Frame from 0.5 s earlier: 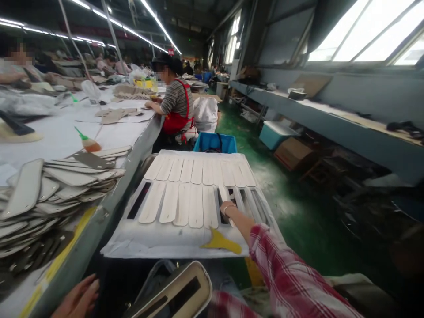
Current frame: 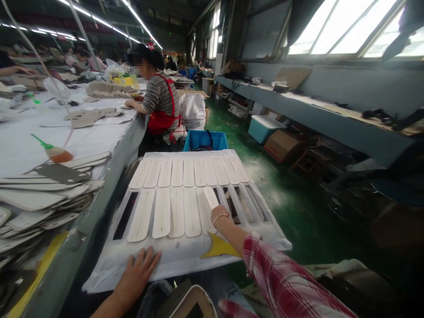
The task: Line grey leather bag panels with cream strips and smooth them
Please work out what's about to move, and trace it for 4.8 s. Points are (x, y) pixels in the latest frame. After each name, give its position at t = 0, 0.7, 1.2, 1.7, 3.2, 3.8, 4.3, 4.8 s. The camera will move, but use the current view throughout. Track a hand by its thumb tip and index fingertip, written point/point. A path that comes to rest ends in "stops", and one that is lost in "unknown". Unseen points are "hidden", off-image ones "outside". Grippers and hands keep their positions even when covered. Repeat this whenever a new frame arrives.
cream strip with grey leather divider: (212, 200) (196, 202) outside outside outside outside outside outside
open-bottomed grey leather bag: (189, 305) (189, 305) (189, 305) (189, 305) outside outside outside outside
left hand: (141, 267)/(159, 252) (128, 278)/(107, 230) unknown
right hand: (209, 204)/(212, 204) (206, 200)/(194, 202) outside/(132, 255) outside outside outside outside outside/(182, 289)

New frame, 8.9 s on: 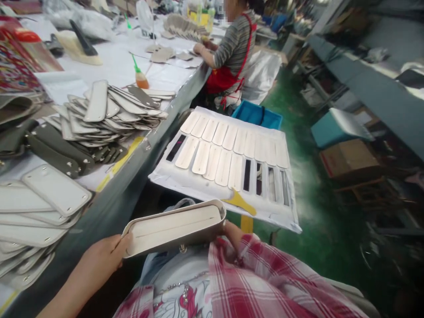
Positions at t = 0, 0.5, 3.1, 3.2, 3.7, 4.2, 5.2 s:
cream strip with grey leather divider: (175, 227) (171, 230) (180, 225) (180, 226) (180, 226) (173, 232) (165, 232)
open-bottomed grey leather bag: (178, 245) (172, 251) (179, 244) (179, 245) (179, 245) (173, 245) (166, 216)
left hand: (130, 237)/(121, 258) (129, 238)/(122, 253) (127, 234)/(124, 246) (127, 233)/(122, 248) (129, 230)/(123, 244) (135, 235)/(128, 242) (208, 250)/(210, 230)

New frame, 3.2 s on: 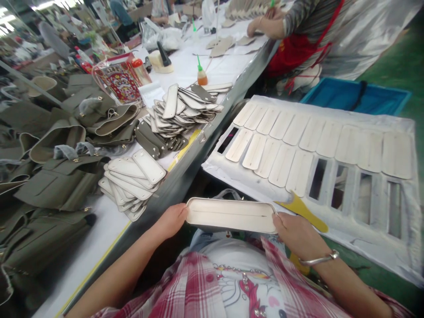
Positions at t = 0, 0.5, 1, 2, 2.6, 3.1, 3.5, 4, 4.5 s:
cream strip with grey leather divider: (231, 215) (231, 215) (225, 217) (217, 215) (225, 216) (227, 216) (234, 223) (243, 225) (229, 220)
open-bottomed grey leather bag: (229, 231) (229, 231) (224, 229) (218, 202) (224, 230) (232, 200) (241, 208) (229, 233) (233, 204)
left hand: (189, 207)/(185, 217) (190, 205)/(185, 215) (195, 211)/(189, 214) (259, 247)/(263, 228) (191, 208)/(183, 210) (221, 205)/(228, 194) (241, 207)/(249, 209) (235, 211)/(248, 205) (209, 206)/(224, 202)
right hand: (277, 219)/(277, 226) (273, 216)/(277, 228) (276, 218)/(282, 232) (264, 216)/(277, 221) (264, 217)/(272, 222) (267, 208)/(263, 200) (265, 206)/(260, 209) (260, 206)/(263, 212) (246, 205)/(238, 203)

